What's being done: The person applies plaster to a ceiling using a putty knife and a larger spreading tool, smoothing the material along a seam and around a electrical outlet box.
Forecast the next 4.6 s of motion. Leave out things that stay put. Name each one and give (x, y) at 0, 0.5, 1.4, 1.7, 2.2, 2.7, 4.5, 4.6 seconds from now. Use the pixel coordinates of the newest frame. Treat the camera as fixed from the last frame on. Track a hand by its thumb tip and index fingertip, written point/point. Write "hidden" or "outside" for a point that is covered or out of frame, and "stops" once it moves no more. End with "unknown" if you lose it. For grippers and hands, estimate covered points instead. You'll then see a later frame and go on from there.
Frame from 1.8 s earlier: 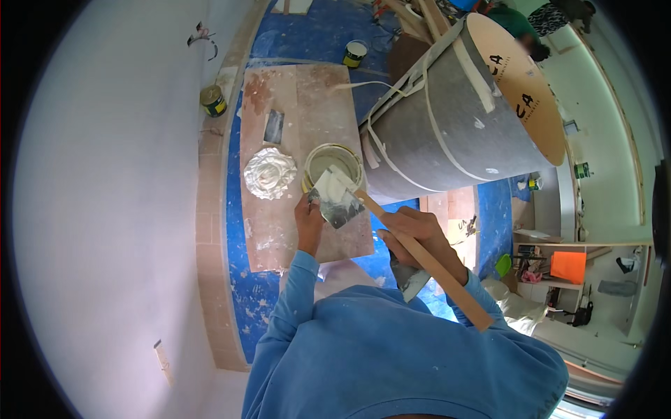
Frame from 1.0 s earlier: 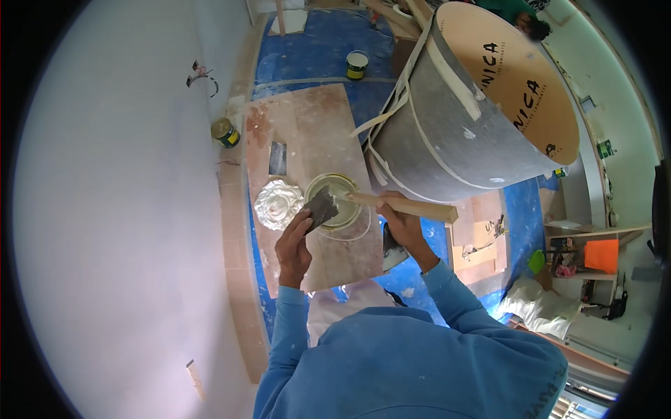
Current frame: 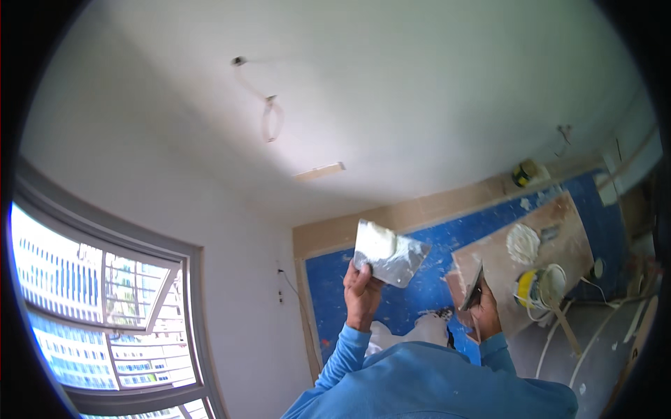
shiny metal scraper blade with plaster mound: (389, 253) (222, 249) (221, 229) (224, 237) (222, 241) (226, 243) (216, 194) (216, 195)
gray metal scraper blade with plastered edge: (473, 287) (270, 248) (244, 178) (277, 150) (270, 114) (292, 145) (262, 192) (257, 193)
left hand: (364, 264)/(367, 251) (217, 268)/(215, 257) (212, 238)/(213, 231) (212, 244)/(214, 237) (212, 247)/(214, 241) (214, 248)/(217, 243) (206, 204)/(208, 197) (208, 205)/(209, 197)
right hand: (487, 271)/(474, 279) (275, 238)/(268, 235) (246, 182)/(246, 172) (273, 156)/(279, 150) (265, 127)/(272, 121) (287, 148)/(292, 148) (260, 193)/(258, 192) (258, 193)/(257, 191)

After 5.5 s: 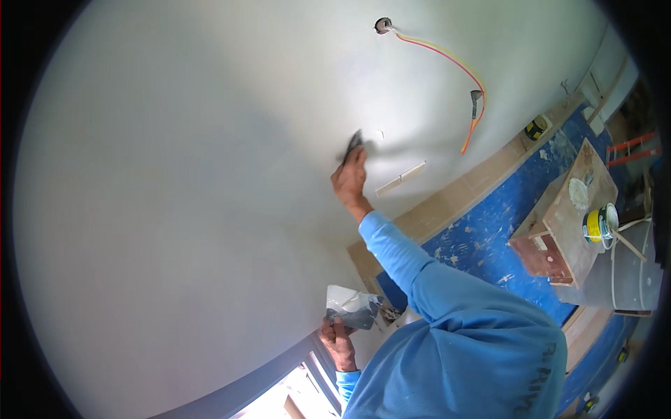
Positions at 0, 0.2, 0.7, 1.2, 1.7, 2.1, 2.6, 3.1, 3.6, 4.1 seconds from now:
shiny metal scraper blade with plaster mound: (352, 307) (355, 308) (359, 305) (359, 306) (361, 303) (363, 301) (361, 299) (364, 301) (338, 298) (354, 308)
gray metal scraper blade with plastered edge: (352, 148) (358, 176) (381, 149) (361, 108) (333, 45) outside hidden hidden (339, 306) (392, 265)
left hand: (338, 318)/(340, 313) (338, 319)/(341, 314) (341, 318)/(344, 312) (341, 315)/(344, 310) (342, 312)/(347, 307) (344, 310)/(348, 306) (344, 308)/(348, 303) (346, 311)/(350, 304) (320, 309)/(321, 293) (330, 324)/(329, 308)
right hand: (344, 164)/(357, 148) (357, 182)/(358, 175) (380, 145)/(387, 141) (355, 106)/(362, 113) (327, 34)/(332, 37) outside unknown

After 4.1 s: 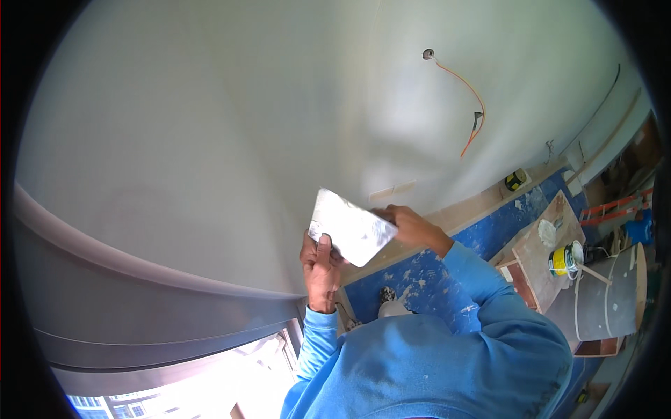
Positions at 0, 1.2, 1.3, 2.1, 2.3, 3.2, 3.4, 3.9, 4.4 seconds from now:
shiny metal scraper blade with plaster mound: (349, 227) (350, 255) (344, 258) (346, 258) (347, 258) (349, 258) (352, 258) (349, 260) (346, 249)
gray metal scraper blade with plastered edge: (383, 215) (410, 122) (397, 103) (385, 138) (397, 108) outside outside hidden outside
left hand: (322, 238)/(324, 226) (329, 261)/(334, 257) (326, 263)/(331, 260) (328, 264)/(334, 259) (329, 263)/(334, 258) (332, 263)/(337, 259) (332, 262)/(338, 257) (331, 264)/(336, 264) (321, 254)/(328, 250)
right hand: (386, 222)/(373, 203) (404, 130)/(406, 124) (397, 117)/(402, 112) (384, 133)/(385, 128) (396, 104)/(398, 100) outside outside unknown

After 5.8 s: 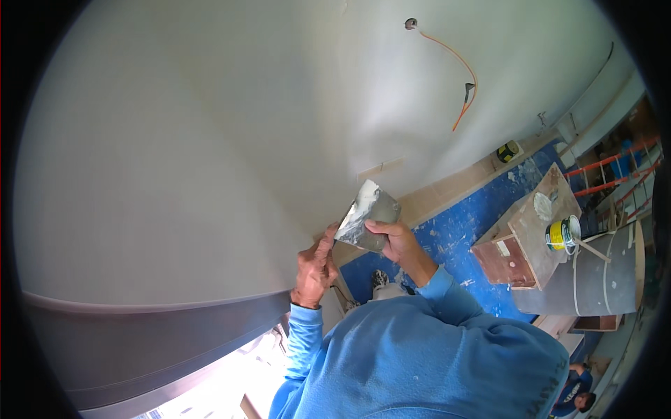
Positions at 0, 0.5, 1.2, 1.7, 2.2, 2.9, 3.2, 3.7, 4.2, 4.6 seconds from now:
shiny metal scraper blade with plaster mound: (338, 233) (340, 264) (340, 268) (341, 267) (343, 266) (344, 263) (344, 262) (347, 259) (346, 248) (329, 245)
gray metal scraper blade with plastered edge: (368, 217) (372, 160) (292, 152) (350, 138) (357, 72) outside outside hidden outside (343, 183)
left hand: (325, 250)/(331, 224) (319, 269)/(323, 262) (322, 273)/(326, 268) (322, 269)/(327, 265) (325, 268)/(330, 264) (325, 266)/(329, 262) (327, 266)/(330, 261) (327, 266)/(332, 264) (327, 259)/(331, 249) (316, 263)/(323, 259)
right hand: (369, 223)/(362, 207) (368, 163)/(368, 159) (299, 165)/(304, 149) (346, 135)/(347, 131) (348, 69)/(352, 66) outside unknown

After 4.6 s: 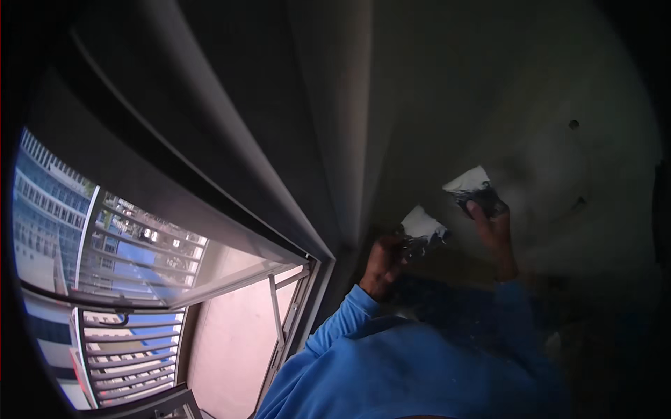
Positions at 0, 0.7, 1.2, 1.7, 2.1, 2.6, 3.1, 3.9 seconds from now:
shiny metal scraper blade with plaster mound: (421, 230) (432, 226) (421, 235) (371, 281) (364, 287) (363, 285) (365, 284) (369, 283)
gray metal scraper blade with plastered edge: (474, 193) (480, 236) (444, 243) (454, 180) (470, 148) (444, 181) (471, 151) (548, 62)
left hand: (401, 236)/(408, 237) (410, 232)/(414, 225) (391, 256)/(409, 236) (354, 272)/(360, 268) (345, 272)/(351, 271) (346, 273)/(351, 272) (348, 273)/(353, 271) (353, 272)/(359, 272)
right hand: (473, 203)/(471, 195) (476, 243)/(474, 234) (443, 250)/(444, 236) (451, 183)/(451, 177) (449, 151)/(463, 148) (442, 176)/(445, 174) (464, 143)/(469, 143) (545, 44)/(547, 53)

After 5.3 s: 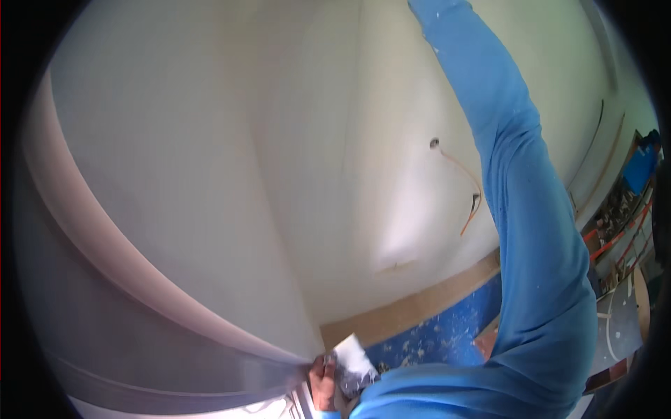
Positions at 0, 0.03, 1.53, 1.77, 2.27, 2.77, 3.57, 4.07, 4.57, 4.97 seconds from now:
shiny metal scraper blade with plaster mound: (354, 365) (356, 365) (350, 330) (353, 348) (351, 368) stops
gray metal scraper blade with plastered edge: hidden hidden (377, 309) (360, 284) (332, 225) (341, 254) (349, 184) (355, 122) (358, 32) outside
left hand: (334, 361)/(335, 355) (338, 359)/(338, 353) (344, 343)/(347, 331) (341, 359)/(343, 351) (339, 372)/(340, 366) stops
right hand: outside outside (379, 314)/(372, 307) (362, 287)/(356, 280) (319, 240)/(324, 230) (335, 251)/(336, 247) (341, 179)/(343, 178) (346, 109)/(349, 109) (347, 9)/(354, 21) outside

